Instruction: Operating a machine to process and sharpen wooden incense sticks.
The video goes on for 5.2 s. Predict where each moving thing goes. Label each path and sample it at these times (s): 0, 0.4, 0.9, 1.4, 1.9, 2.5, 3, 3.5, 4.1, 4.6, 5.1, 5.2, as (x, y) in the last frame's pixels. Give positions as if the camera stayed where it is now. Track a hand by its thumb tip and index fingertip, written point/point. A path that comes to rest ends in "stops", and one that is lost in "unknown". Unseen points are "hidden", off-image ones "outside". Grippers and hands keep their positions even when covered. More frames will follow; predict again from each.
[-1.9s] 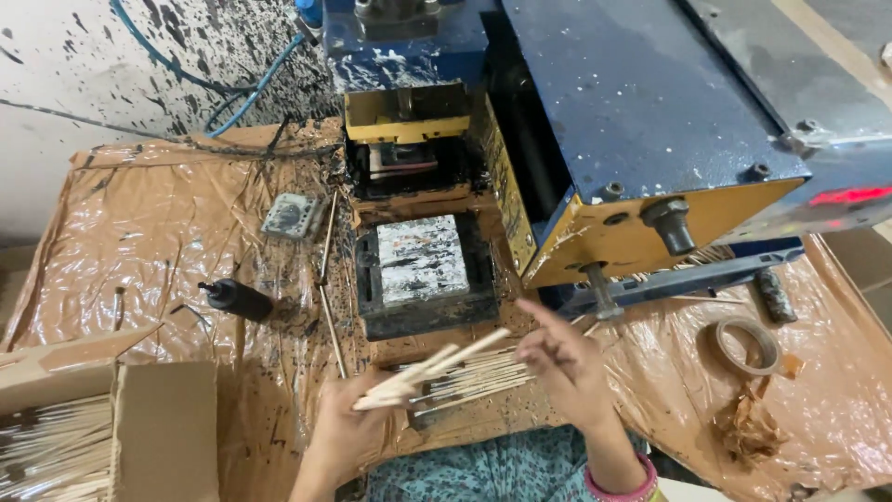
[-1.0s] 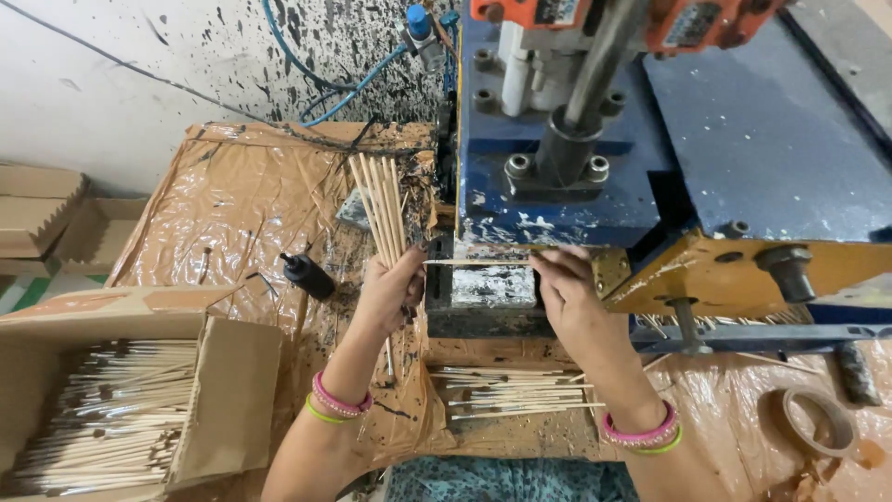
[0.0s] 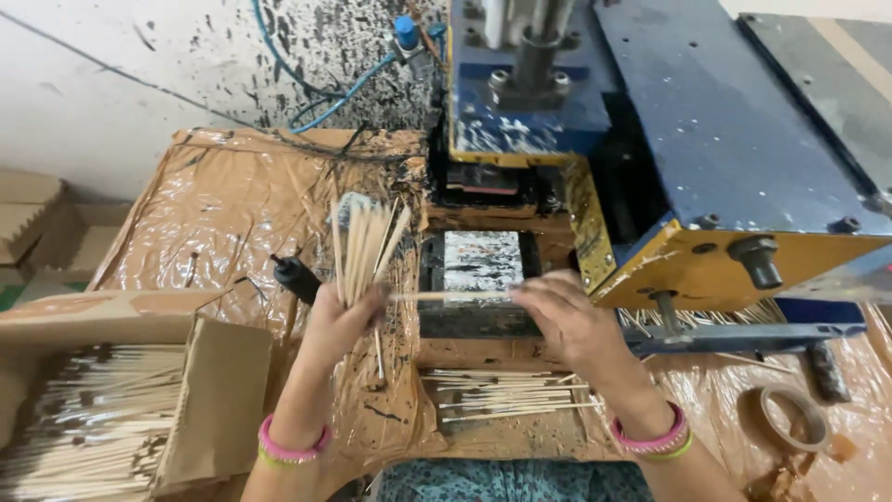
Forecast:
bundle of thin wooden sticks: (362, 254) (381, 214) (300, 300) (406, 338) (375, 214) (284, 397) (362, 283) (379, 209) (301, 353) (360, 219) (380, 214) (370, 219)
thin wooden stick: (453, 296) (445, 258) (552, 303) hidden hidden hidden hidden hidden hidden hidden hidden hidden
thin wooden stick: hidden hidden hidden (474, 362) (438, 261) hidden hidden hidden hidden hidden hidden hidden
thin wooden stick: hidden hidden hidden hidden hidden hidden (464, 317) (468, 256) hidden hidden hidden hidden
thin wooden stick: hidden hidden hidden hidden hidden hidden hidden hidden hidden (445, 270) (467, 264) (464, 262)
left hand: (386, 293)/(389, 306) (417, 248)/(411, 262) (342, 309)/(349, 291) (415, 374)/(422, 377) (410, 249)/(406, 261) (319, 393)/(319, 372) (388, 316)/(396, 329) (418, 247)/(413, 261) (342, 356)/(358, 357) (390, 270)/(390, 289) (413, 252)/(409, 268) (398, 262)/(405, 275)
right hand: (526, 308)/(516, 293) (537, 283)/(534, 258) (617, 339)/(611, 330) (523, 365)/(518, 354) (535, 285)/(532, 263) (665, 326)/(670, 317) (532, 321)/(524, 309) (538, 280)/(536, 258) (667, 335)/(675, 320) (521, 298)/(504, 281) (533, 278)/(530, 260) (533, 275)/(529, 264)

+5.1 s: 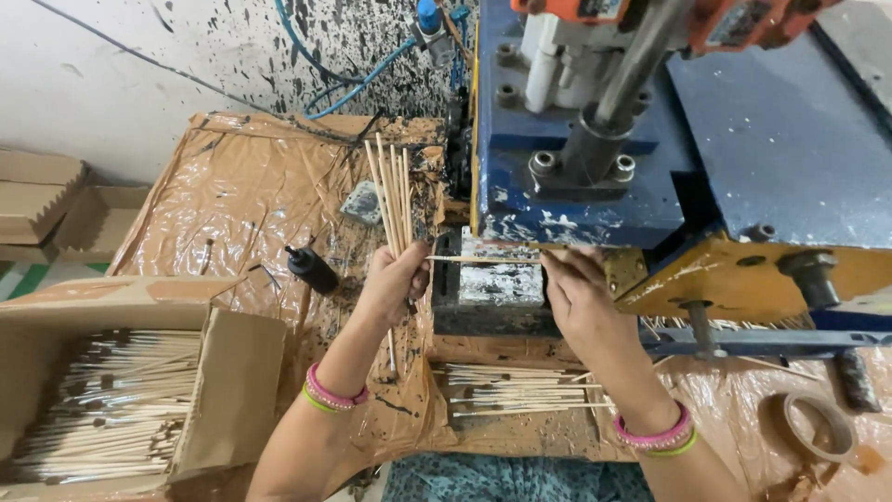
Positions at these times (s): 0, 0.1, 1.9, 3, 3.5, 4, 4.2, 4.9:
bundle of thin wooden sticks: (393, 204) (383, 209) (340, 369) (386, 197) (320, 314) (377, 233) (395, 196) (366, 362)
thin wooden stick: hidden hidden hidden hidden hidden (467, 282) (487, 252) (559, 299)
left hand: (426, 244)/(421, 261) (410, 253)/(417, 267) (365, 406)/(355, 374) (419, 234)/(416, 255) (353, 336)/(367, 327) (401, 275)/(405, 297) (424, 238)/(422, 260) (363, 359)/(368, 343)

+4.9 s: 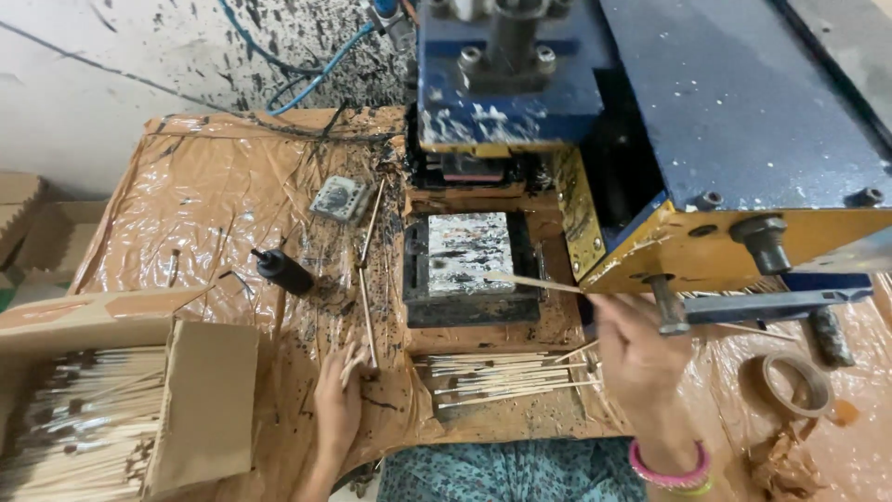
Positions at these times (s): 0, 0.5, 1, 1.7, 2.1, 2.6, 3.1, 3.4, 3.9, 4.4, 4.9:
bundle of thin wooden sticks: (350, 364) (440, 370) (370, 187) (291, 315) (401, 299) (353, 201) (309, 264) (415, 346) (353, 211) (353, 205) hidden
thin wooden stick: hidden (489, 354) (467, 237) hidden hidden hidden hidden hidden hidden hidden hidden
thin wooden stick: hidden hidden hidden hidden (486, 324) (426, 240) (539, 264) hidden hidden hidden hidden
thin wooden stick: hidden hidden hidden hidden hidden hidden hidden (468, 338) (448, 245) (452, 239) hidden
left hand: (347, 361)/(351, 345) (412, 371)/(423, 371) (407, 231)/(405, 254) (320, 337)/(332, 329) (401, 329)/(408, 339) (391, 237)/(390, 254) (324, 302)/(333, 289) (407, 371)/(415, 362) (385, 239)/(382, 259) (385, 239)/(386, 256) (401, 369)/(412, 359)
right hand: (602, 306)/(596, 293) (511, 357)/(502, 348) (535, 261)/(527, 235) (673, 310)/(678, 291) (528, 329)/(522, 319) (522, 261)/(518, 239) (607, 299)/(606, 290) (570, 346)/(572, 314) (519, 261)/(498, 238) (516, 253)/(509, 235) (577, 346)/(585, 312)

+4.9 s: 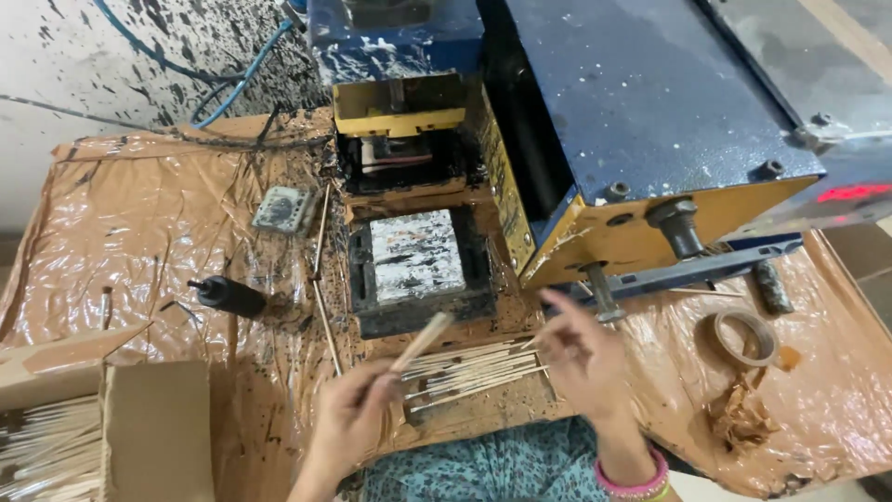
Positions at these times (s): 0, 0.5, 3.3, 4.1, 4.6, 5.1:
thin wooden stick: (418, 346) (405, 249) hidden hidden hidden hidden
left hand: (376, 380)/(387, 368) (339, 251)/(346, 273) (85, 374)/(71, 375) unknown
right hand: (549, 335)/(552, 300) (487, 255)/(460, 234) unknown

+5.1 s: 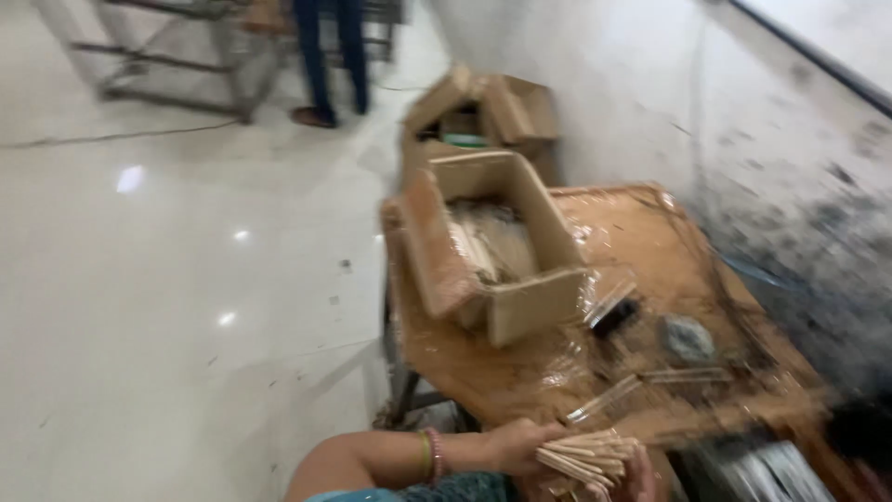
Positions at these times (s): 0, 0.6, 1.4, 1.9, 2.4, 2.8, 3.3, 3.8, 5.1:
large bundle of thin wooden sticks: (585, 457) (614, 410) (735, 335) (735, 335) (508, 325) (573, 472) (742, 339) (659, 337) (734, 329)
thin wooden stick: hidden outside (779, 480) (743, 415) hidden hidden hidden hidden hidden
thin wooden stick: hidden hidden hidden hidden hidden outside (749, 428) outside hidden
left hand: (561, 471)/(574, 444) (606, 466)/(621, 468) (726, 407)/(736, 406) (730, 392)/(728, 390) (520, 364)/(529, 356) (594, 436)/(600, 439) (733, 402)/(740, 401) (651, 386)/(658, 386) (723, 392)/(734, 394)

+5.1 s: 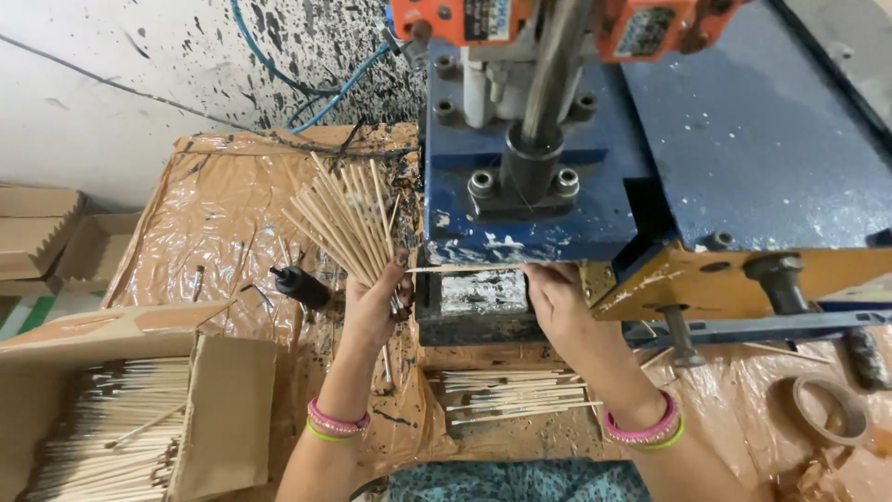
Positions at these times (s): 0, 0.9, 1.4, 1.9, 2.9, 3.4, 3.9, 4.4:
large bundle of thin wooden sticks: (348, 227) (329, 306) (352, 230) (278, 367) (347, 226) (285, 358) (345, 303) (353, 225)
thin wooden stick: hidden (450, 338) (429, 274) hidden hidden hidden hidden hidden
thin wooden stick: hidden hidden hidden hidden hidden hidden (461, 349) (424, 267)
left hand: (400, 267)/(406, 257) (378, 340)/(382, 332) (400, 268)/(401, 255) (347, 375)/(354, 367) (397, 263)/(404, 255) (343, 365)/(354, 361) (387, 347)/(394, 337) (401, 260)/(409, 252)
right hand: (530, 279)/(527, 266) (520, 343)/(509, 328) (532, 299)/(533, 284) (661, 338)/(663, 334) (526, 297)/(518, 273) (654, 343)/(655, 334) (533, 350)/(519, 339) (536, 292)/(535, 279)

